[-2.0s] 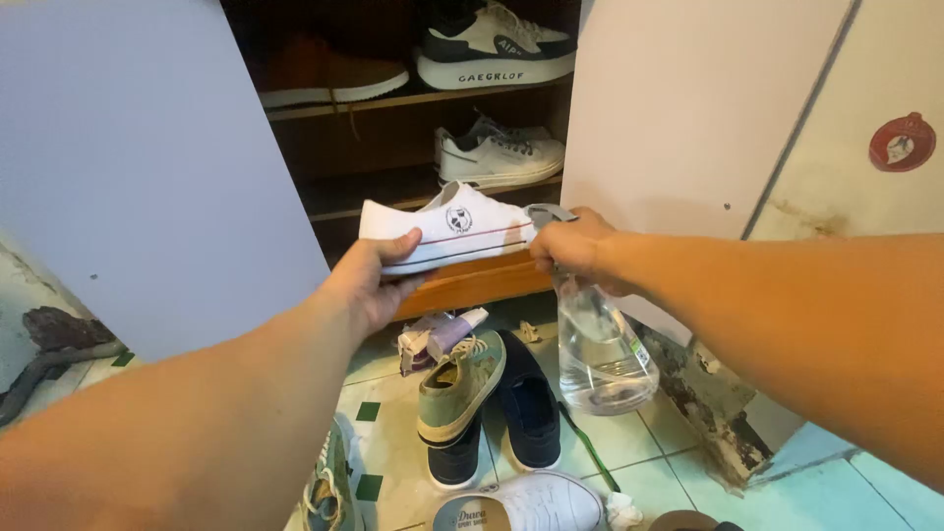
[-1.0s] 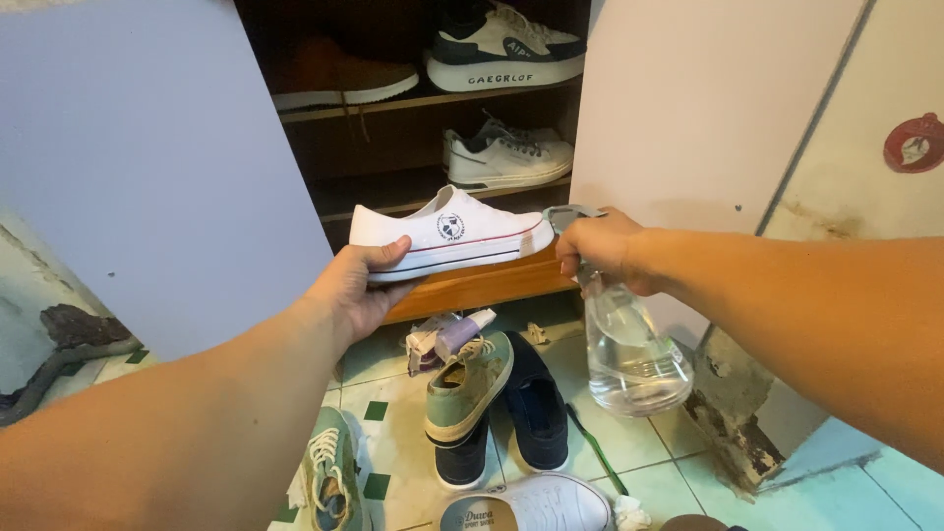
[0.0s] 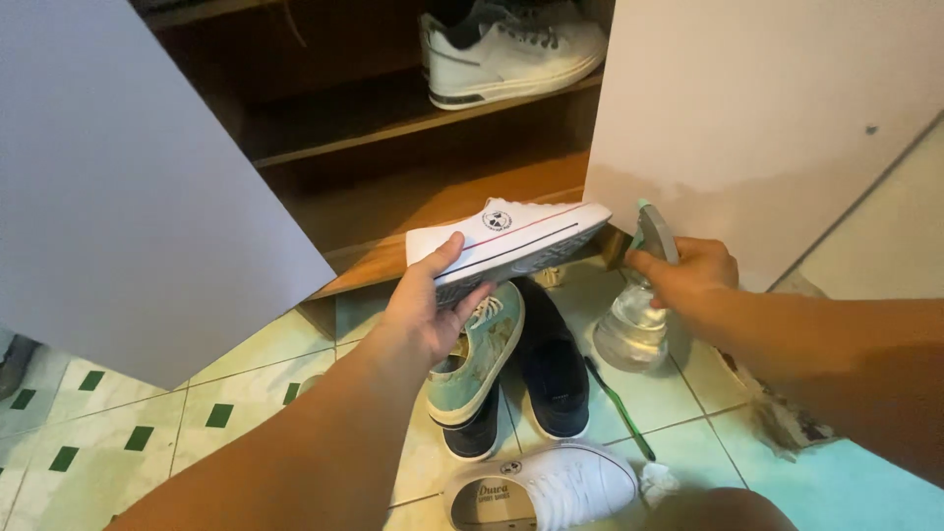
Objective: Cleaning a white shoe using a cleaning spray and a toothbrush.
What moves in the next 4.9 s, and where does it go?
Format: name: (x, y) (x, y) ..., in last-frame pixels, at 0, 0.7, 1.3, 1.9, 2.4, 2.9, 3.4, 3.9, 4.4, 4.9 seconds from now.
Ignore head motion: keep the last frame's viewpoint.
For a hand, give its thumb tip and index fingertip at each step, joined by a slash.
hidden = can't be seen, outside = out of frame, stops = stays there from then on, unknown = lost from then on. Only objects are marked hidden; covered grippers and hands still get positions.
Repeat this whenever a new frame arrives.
white sneaker with red stripe: (503, 242) (514, 242) (508, 248) (487, 254) (472, 244) (451, 221) (352, 292) (329, 284) (369, 333) (396, 303)
clear spray bottle: (639, 307) (623, 295) (615, 299) stops
green and black toothbrush: (621, 409) (621, 409) (621, 409) (637, 427) (623, 325) (685, 221) (537, 337) (467, 492) (685, 356) (457, 489)
left hand: (454, 238)/(464, 249) (470, 244)/(476, 253) (462, 251)/(469, 263) (433, 261)/(444, 273) (415, 251)/(427, 259) (368, 244)/(399, 244) (268, 347)/(302, 307) (182, 375)/(281, 309) (272, 427)/(310, 338) (233, 367)/(327, 304)
right hand: (631, 257)/(645, 267) (625, 271)/(628, 277) (621, 362)/(630, 359) (622, 427)/(629, 424) (610, 339)/(617, 322) (667, 210)/(662, 189) (597, 252)/(601, 276) (556, 348)/(564, 338) (672, 244)/(671, 262) (562, 321)/(579, 324)

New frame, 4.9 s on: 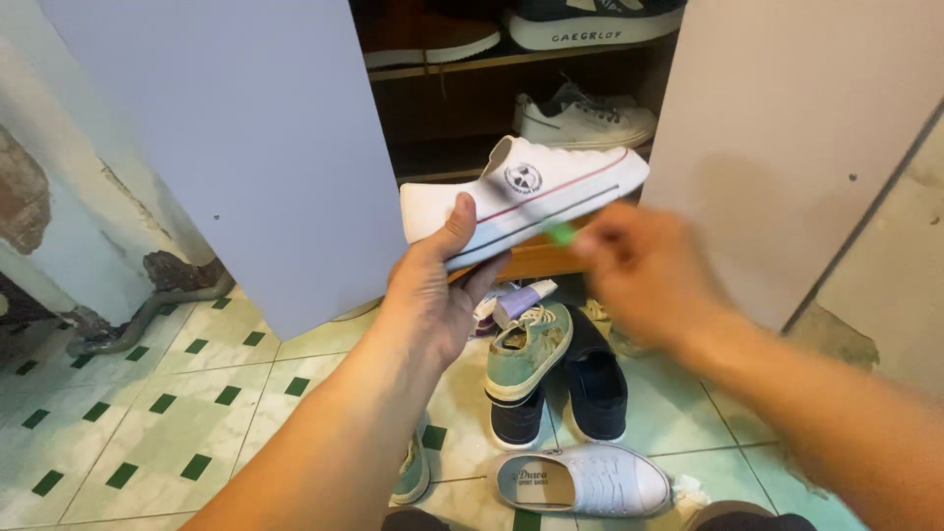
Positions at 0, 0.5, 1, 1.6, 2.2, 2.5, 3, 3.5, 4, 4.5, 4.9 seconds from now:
white sneaker with red stripe: (522, 199) (522, 186) (527, 208) (511, 246) (509, 304) (509, 323) (508, 326) (531, 328) (522, 316) (507, 329) (519, 323)
green and black toothbrush: (561, 233) (583, 221) (663, 207) (630, 195) (560, 184) (561, 192) (555, 279) (548, 200) (578, 304) (562, 206) (556, 214)
left hand: (461, 201)/(476, 212) (449, 188)/(478, 207) (474, 201)/(475, 213) (417, 149)/(435, 191) (425, 126)/(467, 177) (442, 138)/(472, 192) (460, 145)/(488, 193) (474, 149)/(498, 204) (461, 148)/(484, 196) (438, 141)/(481, 198) (432, 155)/(484, 196)
right hand: (601, 231)/(609, 240) (597, 240)/(601, 241) (672, 213)/(674, 229) (661, 194)/(658, 212) (588, 179)/(584, 185) (582, 206)/(581, 211) (570, 252)/(574, 267) (582, 197)/(570, 204) (581, 280)/(586, 291) (589, 215)/(589, 224) (583, 204)/(579, 212)

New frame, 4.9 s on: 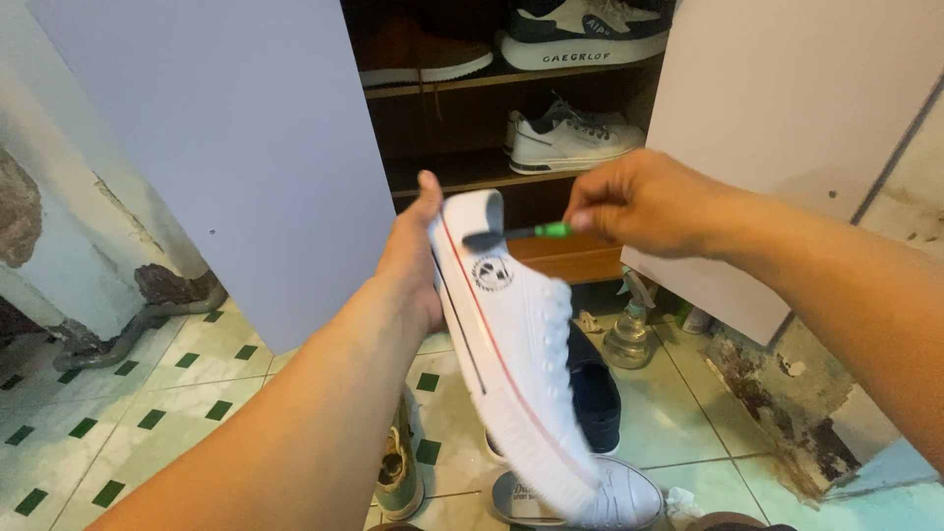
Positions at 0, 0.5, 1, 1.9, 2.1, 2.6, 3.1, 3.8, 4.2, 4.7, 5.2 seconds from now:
white sneaker with red stripe: (513, 336) (492, 310) (486, 315) (472, 314) (474, 307) (474, 312) (502, 296) (487, 276) (479, 268) (482, 275) (471, 279)
green and black toothbrush: (550, 230) (582, 263) (564, 241) (603, 295) (573, 297) (604, 267) (582, 257) (545, 239) (561, 310) (609, 294) (607, 323)
left hand: (428, 171)/(478, 211) (344, 215)/(407, 200) (334, 220)/(394, 204) (317, 221)/(376, 202) (320, 218)/(377, 200) (322, 216)/(383, 199) (347, 222)/(407, 205) (403, 218)/(474, 213) (400, 215)/(475, 208) (404, 211)/(484, 213) (394, 225)/(468, 226)
right hand: (576, 220)/(572, 227) (597, 269)/(591, 275) (594, 238)/(586, 245) (613, 295)/(604, 305) (589, 292)/(576, 297) (626, 270)/(623, 283) (562, 261)/(529, 310) (572, 242)/(570, 251) (581, 301)/(576, 308) (615, 299)/(626, 311) (619, 322)/(617, 327)

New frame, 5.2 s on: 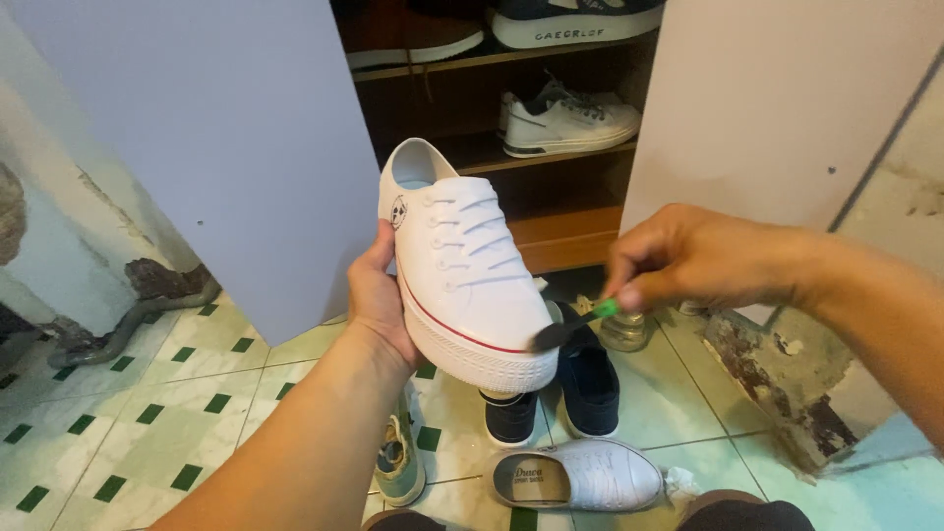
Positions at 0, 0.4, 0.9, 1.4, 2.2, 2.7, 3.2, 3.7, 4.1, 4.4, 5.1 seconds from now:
white sneaker with red stripe: (465, 270) (471, 273) (478, 264) (476, 269) (491, 296) (501, 306) (496, 304) (502, 297) (497, 299) (493, 310) (486, 303)
green and black toothbrush: (603, 310) (591, 275) (566, 282) (581, 278) (556, 308) (587, 169) (573, 212) (613, 163) (633, 140) (561, 247) (552, 287)
left hand: (384, 216)/(460, 216) (390, 215)/(460, 218) (398, 209)/(466, 206) (400, 207)/(475, 210) (436, 221)/(491, 238) (462, 221)/(511, 263) (453, 227)/(506, 264) (448, 228)/(507, 255) (459, 231)/(490, 279) (460, 234)/(475, 288) (434, 228)/(473, 262)
right hand: (615, 309)/(613, 314) (612, 285)/(610, 294) (587, 291)/(583, 289) (610, 274)/(611, 280) (568, 292)/(561, 293) (607, 180)/(611, 188) (597, 195)/(606, 203) (624, 173)/(625, 181) (654, 153)/(651, 161) (595, 246)/(592, 242) (583, 267)/(584, 272)

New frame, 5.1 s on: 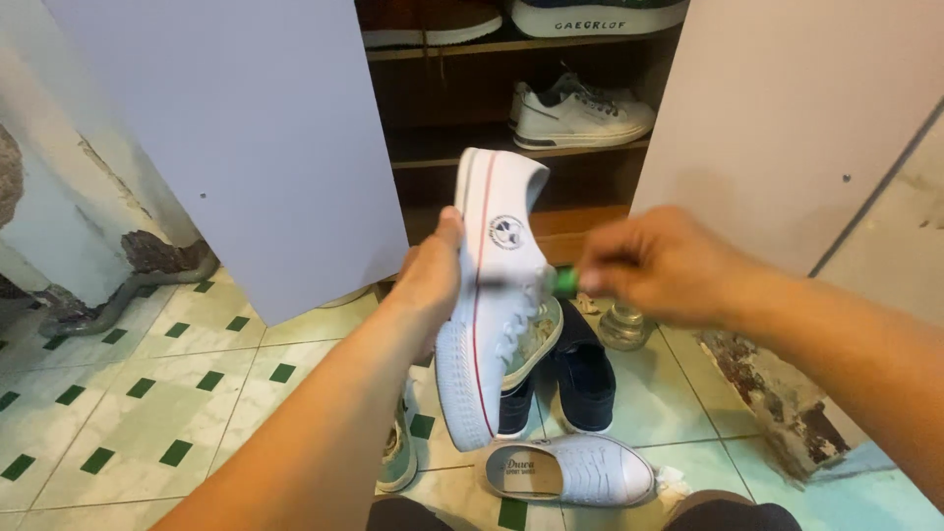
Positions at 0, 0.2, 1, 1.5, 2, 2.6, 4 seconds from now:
white sneaker with red stripe: (494, 292) (499, 301) (513, 290) (501, 263) (457, 261) (431, 292) (476, 184)
green and black toothbrush: (562, 280) (582, 198) (587, 173) (624, 145) (562, 157) (547, 256) (657, 151)
left hand: (448, 213)/(483, 251) (451, 216)/(498, 253) (457, 212)/(516, 242) (421, 196)/(497, 210) (426, 207)/(496, 196) (463, 214)/(516, 227) (381, 169)/(360, 198)
right hand: (595, 262)/(596, 267) (601, 225)/(599, 227) (610, 177)/(614, 181) (637, 171)/(639, 184) (576, 173)/(573, 189) (566, 252)/(571, 265) (660, 167)/(672, 170)

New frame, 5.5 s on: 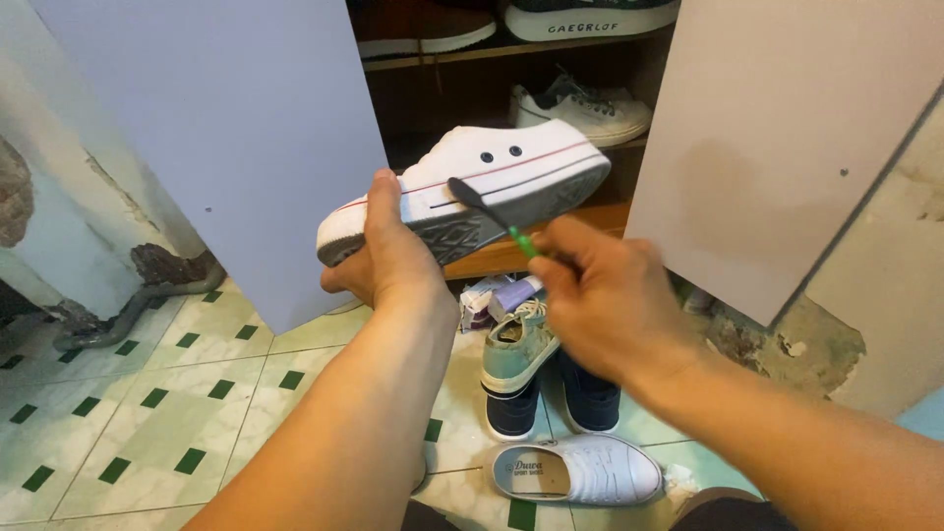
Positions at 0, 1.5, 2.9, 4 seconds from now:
white sneaker with red stripe: (466, 195) (482, 191) (497, 181) (506, 222)
green and black toothbrush: (522, 240) (628, 204) (537, 197) (616, 179)
left hand: (391, 174)/(346, 240) (429, 156)/(354, 222) (456, 145)/(368, 207) (425, 137)/(370, 156)
right hand: (553, 256)/(553, 243) (630, 229)/(631, 225) (570, 216)/(564, 198) (630, 202)/(624, 198)

